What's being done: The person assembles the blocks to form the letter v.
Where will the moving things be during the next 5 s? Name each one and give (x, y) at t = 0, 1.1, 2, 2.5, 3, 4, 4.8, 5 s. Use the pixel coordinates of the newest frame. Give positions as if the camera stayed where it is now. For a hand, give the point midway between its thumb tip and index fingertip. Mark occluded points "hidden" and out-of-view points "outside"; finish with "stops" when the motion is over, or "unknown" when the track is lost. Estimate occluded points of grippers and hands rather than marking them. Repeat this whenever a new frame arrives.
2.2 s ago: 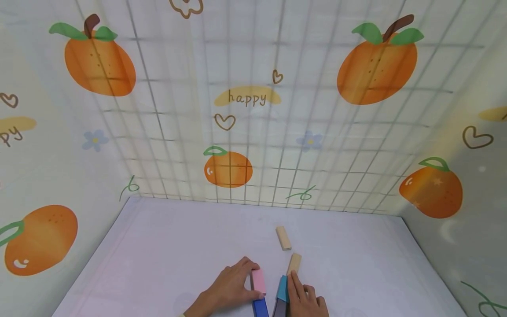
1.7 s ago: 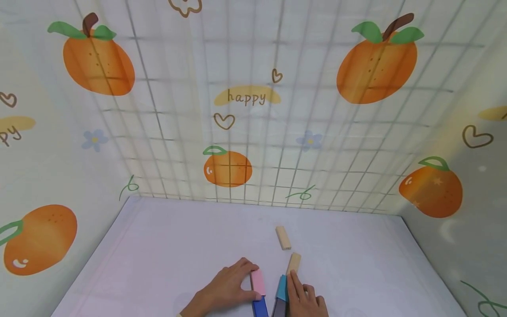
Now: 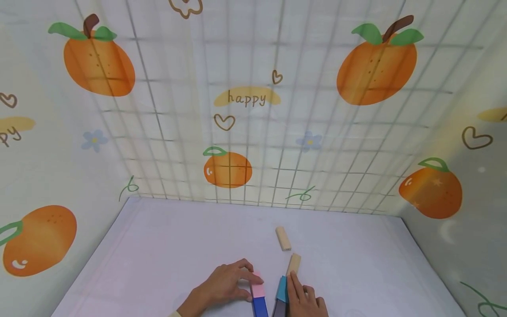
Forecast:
left hand: (273, 284) (273, 284) (272, 277) (273, 264) (273, 256) (279, 244) (284, 235) (285, 233)

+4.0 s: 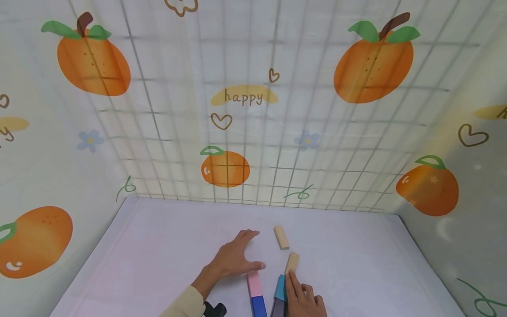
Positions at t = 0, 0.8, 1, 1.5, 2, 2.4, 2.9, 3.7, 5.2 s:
left hand: (277, 243) (282, 234) (283, 232) (285, 231) (287, 229) (288, 230) (292, 232) (297, 233) (299, 233)

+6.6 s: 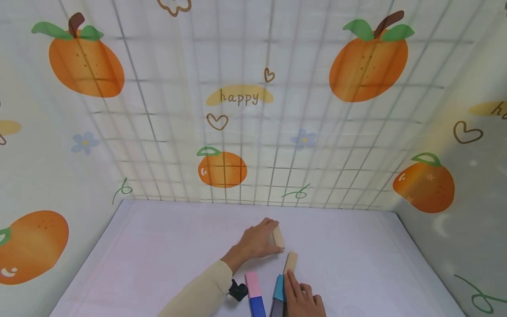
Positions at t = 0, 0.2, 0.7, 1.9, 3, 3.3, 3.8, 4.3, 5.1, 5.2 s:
plain wooden block: (278, 236) (277, 236) (275, 238) (267, 242) (253, 250) (252, 253) (250, 255) stops
left hand: (295, 232) (294, 232) (293, 233) (285, 237) (272, 246) (271, 249) (270, 251) (268, 252) (267, 255) (268, 258)

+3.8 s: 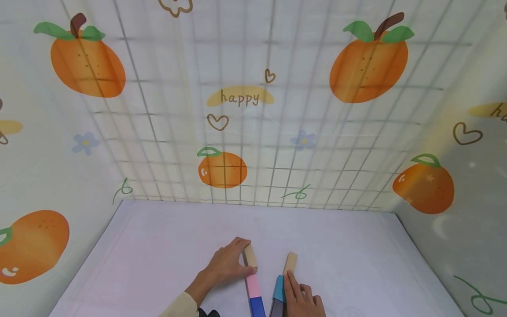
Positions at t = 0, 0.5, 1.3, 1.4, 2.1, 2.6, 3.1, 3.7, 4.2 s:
left hand: (270, 251) (268, 252) (267, 256) (268, 258) stops

